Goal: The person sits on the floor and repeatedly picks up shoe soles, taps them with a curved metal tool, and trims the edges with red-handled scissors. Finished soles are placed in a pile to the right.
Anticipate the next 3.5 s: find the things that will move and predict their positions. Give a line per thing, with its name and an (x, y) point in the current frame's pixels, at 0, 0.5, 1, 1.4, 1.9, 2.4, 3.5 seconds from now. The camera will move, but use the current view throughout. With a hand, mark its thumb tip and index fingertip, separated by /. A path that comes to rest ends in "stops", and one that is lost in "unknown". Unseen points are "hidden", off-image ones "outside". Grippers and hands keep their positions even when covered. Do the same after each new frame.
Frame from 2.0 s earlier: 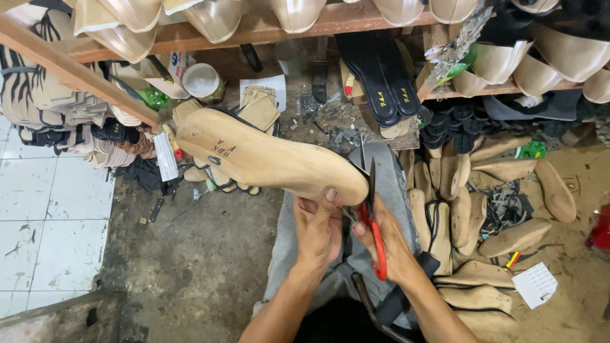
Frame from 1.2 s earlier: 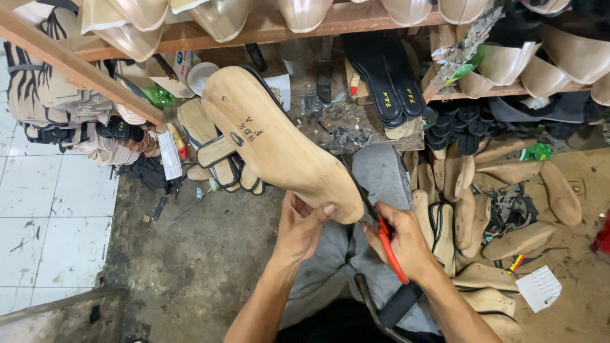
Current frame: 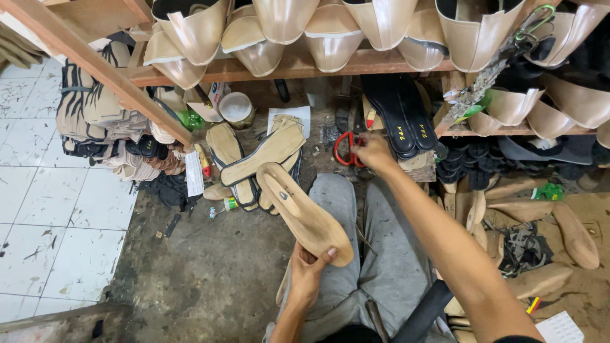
wooden shoe last with sole and markings: (305, 215) (321, 202) (360, 221) (336, 260) (344, 248) (547, 281) outside
left hand: (335, 250)/(320, 228) (352, 250)/(343, 224) (312, 220)/(289, 185) (389, 307)/(411, 257) (391, 294)/(416, 260) (305, 241)/(302, 217) (299, 250)/(301, 229)
right hand: (347, 144)/(355, 130) (371, 246)/(366, 239) (420, 275)/(404, 261) (394, 284)/(386, 277) (394, 262)/(382, 256) (554, 330)/(539, 324) outside

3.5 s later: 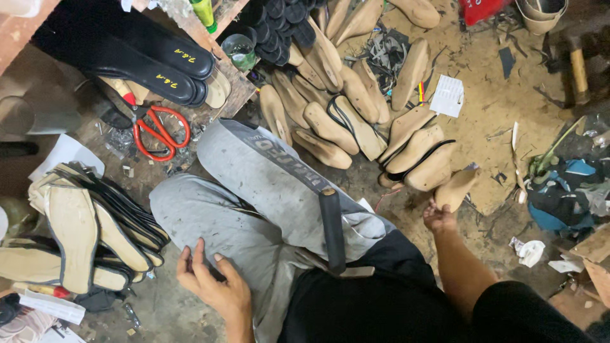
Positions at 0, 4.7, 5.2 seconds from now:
right hand: (452, 194)/(433, 187) (303, 78)/(313, 58) (316, 114)/(317, 107)

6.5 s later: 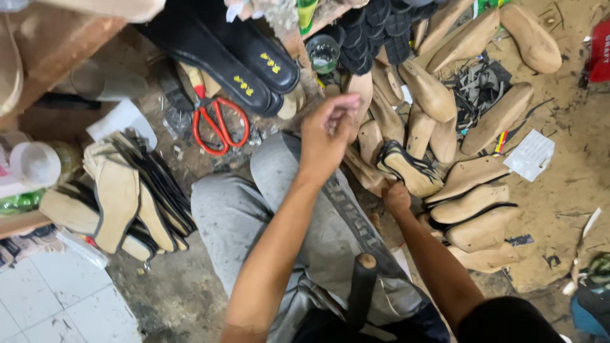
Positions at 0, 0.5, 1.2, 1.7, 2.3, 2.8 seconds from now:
bare wooden shoe last: (371, 145) (379, 162) (371, 155) (289, 181) (278, 198) (290, 203)
left hand: (362, 91)/(368, 71) (357, 79)/(363, 56) (324, 82)/(349, 80) (207, 214)/(222, 189) (235, 241)/(219, 226) (237, 246)/(229, 231)
right hand: (372, 174)/(397, 169) (370, 182)/(369, 187) (404, 196)/(395, 196) (350, 169)/(339, 172) (388, 119)/(370, 134) (372, 134)/(371, 125)

